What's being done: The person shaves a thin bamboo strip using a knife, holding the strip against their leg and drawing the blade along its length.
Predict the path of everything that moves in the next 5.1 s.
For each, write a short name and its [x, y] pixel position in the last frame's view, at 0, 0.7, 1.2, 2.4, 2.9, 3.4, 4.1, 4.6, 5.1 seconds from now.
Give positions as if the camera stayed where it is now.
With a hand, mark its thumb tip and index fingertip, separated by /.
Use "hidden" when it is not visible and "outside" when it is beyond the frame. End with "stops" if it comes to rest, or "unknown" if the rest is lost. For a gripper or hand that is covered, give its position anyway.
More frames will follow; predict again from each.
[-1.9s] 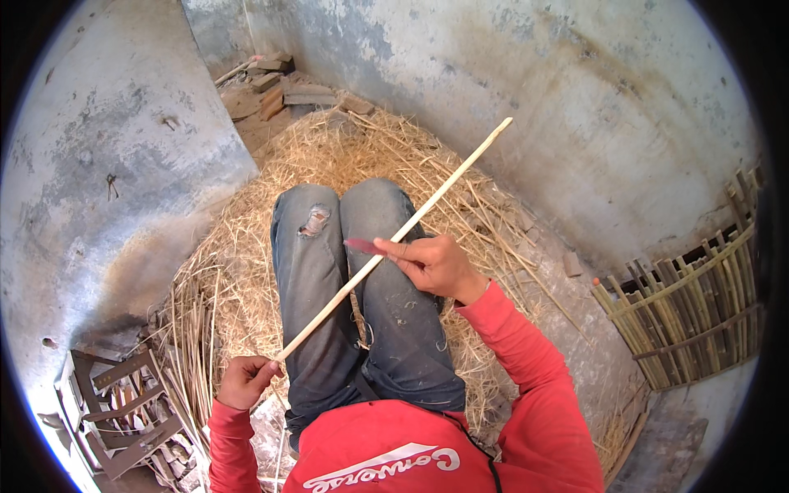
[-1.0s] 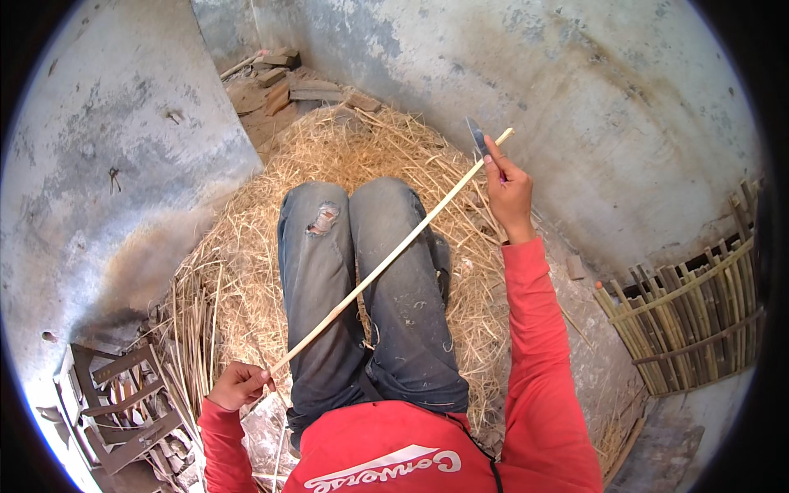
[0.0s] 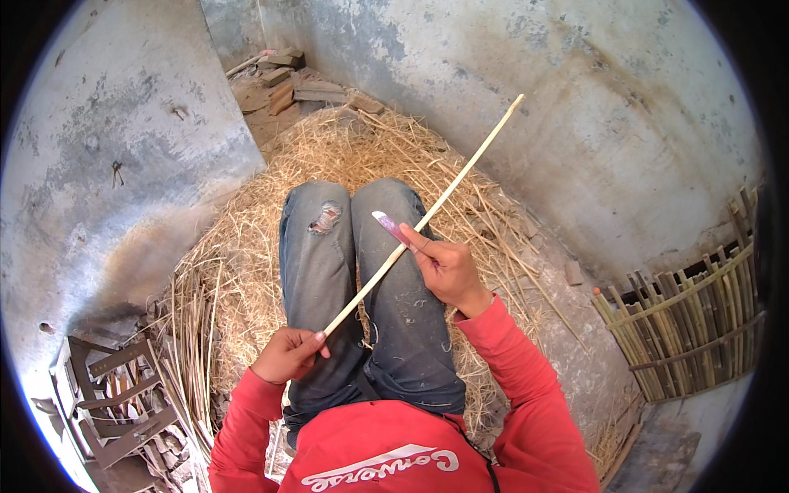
thin bamboo strip: [422, 224] [403, 248] [404, 244] [412, 231] [411, 230] [413, 230] [406, 232] [408, 233] [417, 226]
knife with pink handle: [398, 233] [487, 156] [446, 195] [419, 219] [427, 195] [466, 163] [414, 210] [427, 194] [425, 208]
left hand: [319, 334]/[324, 359] [287, 357]/[293, 381] [292, 356]/[300, 381] [311, 340]/[318, 366] [311, 344]/[319, 366] [311, 344]/[318, 366] [304, 344]/[314, 370] [306, 343]/[316, 368] [318, 336]/[326, 359]
right hand: [415, 251]/[403, 228] [486, 159]/[483, 138] [454, 208]/[448, 182] [427, 224]/[416, 203] [441, 210]/[432, 186] [470, 176]/[468, 155] [435, 215]/[426, 194] [435, 204]/[427, 187] [443, 219]/[436, 191]

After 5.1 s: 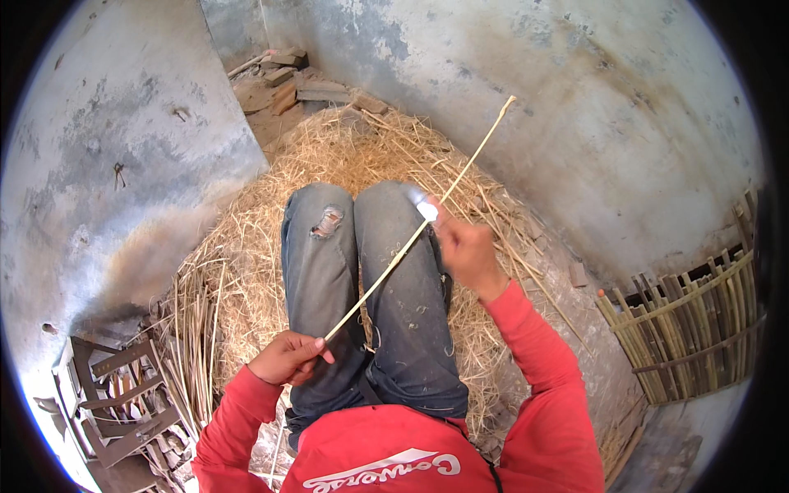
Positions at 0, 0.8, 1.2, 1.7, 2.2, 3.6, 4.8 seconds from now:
thin bamboo strip: [420, 229] [423, 231] [402, 252] [396, 256] [395, 257] [373, 267] [373, 266]
knife with pink handle: [428, 211] [424, 221] [494, 158] [502, 161] [502, 161] [512, 165] [512, 163]
left hand: [320, 340]/[328, 363] [321, 349]/[327, 366] [283, 367]/[288, 377] [272, 367]/[276, 375] [272, 367]/[275, 373] [257, 351]/[252, 343] [258, 349]/[254, 344]
right hand: [446, 222]/[439, 193] [439, 232]/[429, 207] [497, 168]/[498, 146] [503, 168]/[505, 148] [504, 169]/[505, 149] [514, 174]/[515, 155] [512, 171]/[514, 151]

